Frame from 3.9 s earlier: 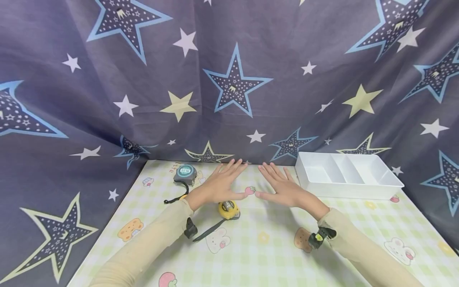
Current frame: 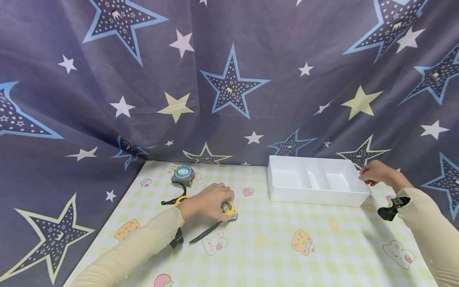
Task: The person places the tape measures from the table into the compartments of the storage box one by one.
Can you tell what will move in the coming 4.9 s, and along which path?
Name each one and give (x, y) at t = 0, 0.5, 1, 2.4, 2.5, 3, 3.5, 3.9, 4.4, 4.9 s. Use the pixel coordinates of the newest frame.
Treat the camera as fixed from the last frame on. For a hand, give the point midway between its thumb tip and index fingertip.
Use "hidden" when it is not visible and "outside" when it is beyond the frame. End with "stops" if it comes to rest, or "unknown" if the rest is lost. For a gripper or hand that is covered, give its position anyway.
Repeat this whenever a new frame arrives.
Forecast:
white storage box with compartments: hidden (297, 183) (284, 184) stops
yellow tape measure with black strap: (227, 210) (227, 210) (227, 210) (226, 210) (226, 210) (226, 209) (224, 208) (222, 203) (221, 194) (227, 183)
left hand: (224, 210) (225, 210) (225, 211) (223, 211) (222, 212) (222, 210) (221, 209) (219, 203) (217, 194) (224, 182)

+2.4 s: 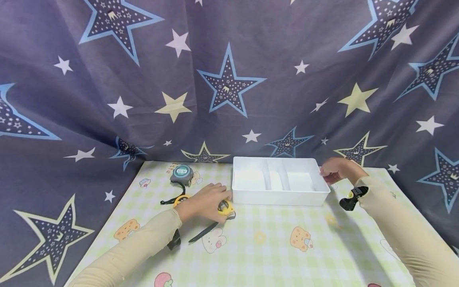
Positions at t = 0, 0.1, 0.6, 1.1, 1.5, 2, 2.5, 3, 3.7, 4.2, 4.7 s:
yellow tape measure with black strap: (225, 208) (225, 208) (225, 207) (223, 207) (221, 201) (220, 192) (225, 181) (228, 170) (236, 143) (242, 134) (247, 144)
left hand: (222, 210) (221, 210) (221, 208) (220, 207) (218, 201) (216, 193) (223, 180) (225, 170) (232, 144) (237, 136) (242, 145)

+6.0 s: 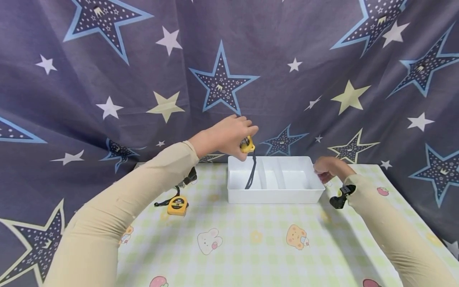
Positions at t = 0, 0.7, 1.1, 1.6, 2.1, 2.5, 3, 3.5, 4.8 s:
yellow tape measure with black strap: (247, 145) (251, 154) (250, 159) (249, 162) (251, 164) (253, 164) (252, 164) (254, 166) (256, 170)
left hand: (243, 145) (249, 153) (248, 157) (248, 161) (250, 163) (251, 163) (252, 164) (253, 166) (253, 169)

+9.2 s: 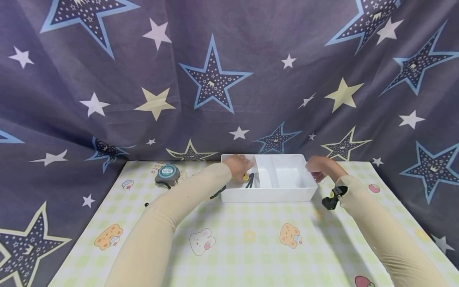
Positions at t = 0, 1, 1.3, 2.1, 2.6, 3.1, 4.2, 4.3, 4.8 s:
orange-yellow tape measure with black label: hidden hidden hidden (169, 207) (169, 207) (173, 206) (173, 206) (175, 205) (180, 201)
left hand: (242, 173) (240, 173) (239, 171) (209, 168) (185, 188) (175, 201) (170, 206) (172, 206) (179, 201)

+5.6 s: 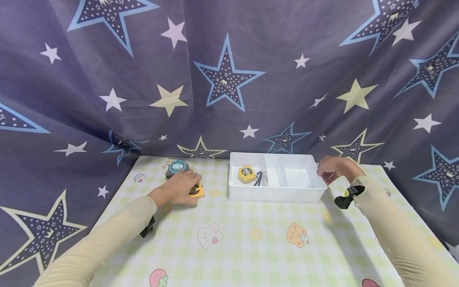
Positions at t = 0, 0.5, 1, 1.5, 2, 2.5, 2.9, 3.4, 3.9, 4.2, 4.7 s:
orange-yellow tape measure with black label: (196, 191) (199, 188) (204, 182) (207, 179) (209, 175) (212, 170) (219, 168) (236, 163) (256, 155) (267, 151) (280, 144)
left hand: (195, 189) (198, 186) (202, 181) (204, 179) (207, 175) (209, 170) (218, 166) (234, 162) (252, 154) (263, 149) (276, 142)

